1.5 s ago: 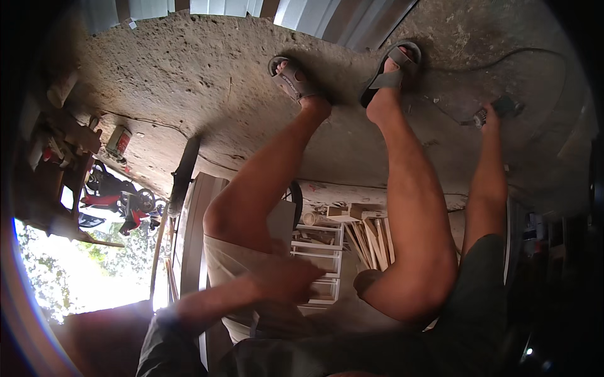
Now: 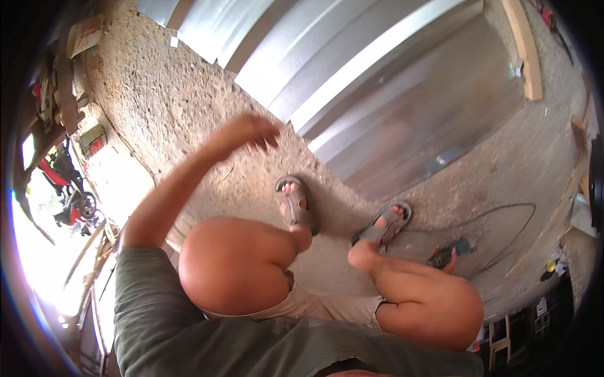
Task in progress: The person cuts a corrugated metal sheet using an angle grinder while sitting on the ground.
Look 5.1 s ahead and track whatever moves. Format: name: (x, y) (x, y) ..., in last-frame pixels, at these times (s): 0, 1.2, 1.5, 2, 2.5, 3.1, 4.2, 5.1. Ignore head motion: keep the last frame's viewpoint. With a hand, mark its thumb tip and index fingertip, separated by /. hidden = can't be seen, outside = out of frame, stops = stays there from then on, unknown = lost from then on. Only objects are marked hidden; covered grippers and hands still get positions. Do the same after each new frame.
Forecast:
angle grinder: (447, 254) (503, 177) (363, 141) (342, 153) (340, 120) (363, 158) stops
left hand: (279, 129)/(275, 138) (370, 214)/(377, 181) (396, 218)/(409, 198) (354, 220)/(384, 203) (366, 174)/(378, 165) (260, 103)/(265, 100) (282, 98)/(245, 76) unknown
right hand: (462, 252)/(458, 250) (484, 190)/(487, 154) (345, 170)/(365, 119) (359, 111)/(321, 126) (326, 77)/(326, 87) (347, 165)/(356, 145) stops

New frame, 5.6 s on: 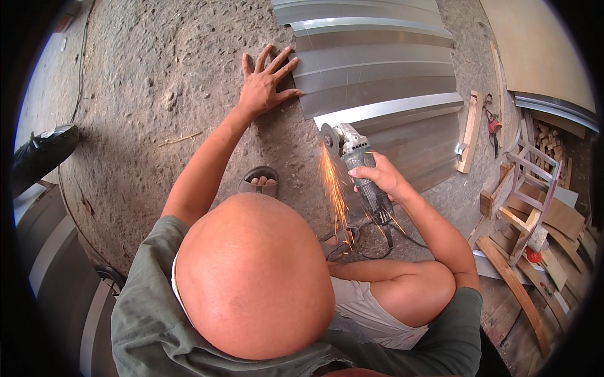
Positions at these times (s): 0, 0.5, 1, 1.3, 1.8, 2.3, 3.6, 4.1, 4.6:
angle grinder: (361, 171) (361, 171) (361, 170) (360, 169) (361, 168) (360, 168) (360, 166) (358, 161) (357, 158)
right hand: (353, 172)/(354, 162) (352, 172)/(354, 163) (351, 169)/(352, 160) (351, 168)/(352, 159) (350, 167)/(351, 157) (350, 167)/(350, 157) (350, 165)/(351, 155) (346, 159)/(349, 151) (344, 155)/(348, 148)

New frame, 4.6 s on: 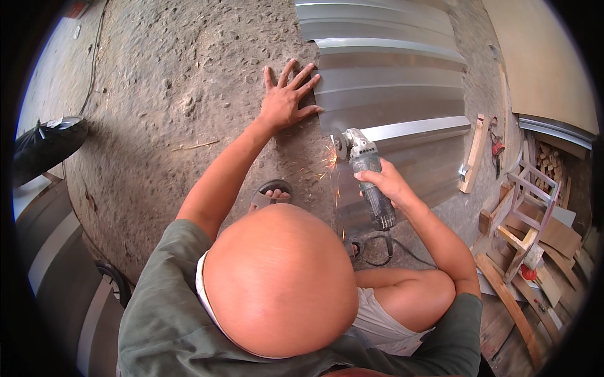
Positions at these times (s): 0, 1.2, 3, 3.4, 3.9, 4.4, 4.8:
angle grinder: (370, 177) (370, 170) (371, 181) (369, 186) (370, 191) stops
right hand: (358, 174)/(361, 167) (357, 167)/(362, 164) (360, 179)/(362, 173) (358, 185)/(362, 177) (360, 190)/(362, 181) (359, 192)/(361, 184) (358, 195)/(360, 187)

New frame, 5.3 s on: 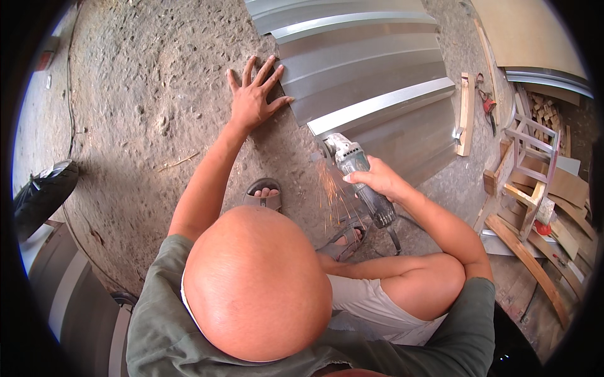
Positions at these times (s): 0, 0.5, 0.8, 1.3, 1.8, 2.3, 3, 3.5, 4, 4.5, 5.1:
angle grinder: (360, 177) (359, 178) (359, 177) (368, 179) (421, 178) (458, 217) (476, 232) (453, 233) (414, 241) (392, 241) (379, 229)
corrugated metal sheet: (361, 79) (361, 79) (361, 79) (361, 79) (361, 79) (366, 81) (383, 94) (397, 95) (393, 108) (404, 110) (404, 109)
right hand: (347, 177)/(348, 168) (347, 178)/(349, 170) (348, 178)/(349, 170) (356, 179)/(358, 168) (418, 176)/(416, 168) (464, 209)/(455, 209) (486, 225)/(478, 222) (462, 225)/(452, 222) (421, 236)/(410, 233) (394, 238)/(389, 235) (376, 227)/(378, 219)

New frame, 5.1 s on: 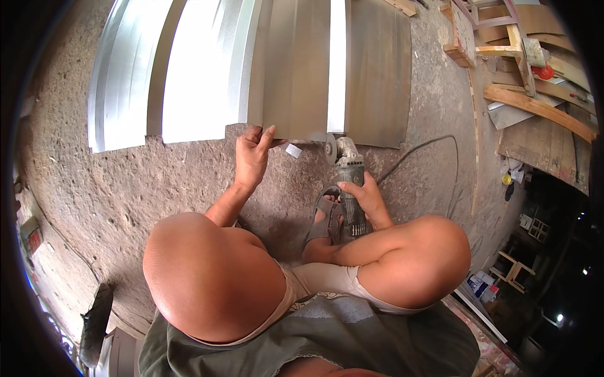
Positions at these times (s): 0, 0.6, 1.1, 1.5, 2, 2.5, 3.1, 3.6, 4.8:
angle grinder: (350, 182) (352, 180) (354, 183) (368, 187) (359, 183) (359, 181) (357, 179) (356, 179) (361, 179)
corrugated metal sheet: (255, 66) (251, 67) (249, 68) (267, 64) (277, 61) (282, 59) (287, 55) (287, 54) (279, 57)
right hand: (342, 184)/(345, 171) (343, 181)/(348, 171) (345, 186)/(349, 174) (363, 188)/(363, 184) (358, 178)/(352, 181) (357, 176)/(351, 179) (356, 172)/(350, 173) (354, 172)/(348, 174) (359, 175)/(355, 177)

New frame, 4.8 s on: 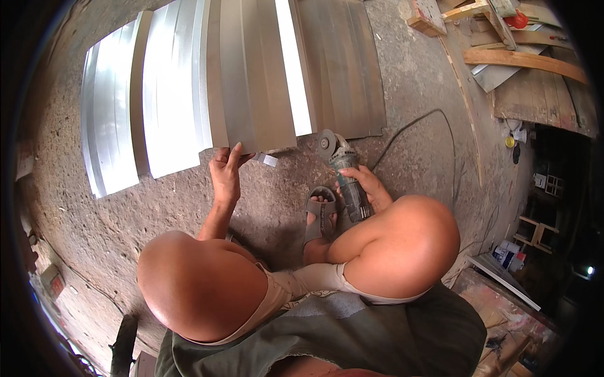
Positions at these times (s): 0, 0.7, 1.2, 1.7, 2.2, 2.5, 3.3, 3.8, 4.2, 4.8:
angle grinder: (346, 174) (344, 172) (374, 159) (371, 117) (288, 100) (281, 104) (276, 118) stops
corrugated metal sheet: (225, 80) (223, 79) (214, 83) (201, 107) (193, 105) (192, 104) (197, 99) (196, 97) (194, 97) hidden
left hand: (239, 145)/(242, 138) (241, 143)/(245, 138) (255, 148)/(259, 144) (217, 176)/(196, 144) (215, 173)/(203, 141) (215, 171)/(208, 140) (215, 162)/(228, 117) stops
right hand: (342, 170)/(340, 174) (339, 166)/(338, 170) (374, 165)/(371, 167) (362, 124)/(355, 105) (283, 121)/(281, 96) (277, 128)/(276, 100) (281, 136)/(271, 115) (278, 137)/(272, 115) (278, 137)/(272, 114) (282, 134)/(273, 111)

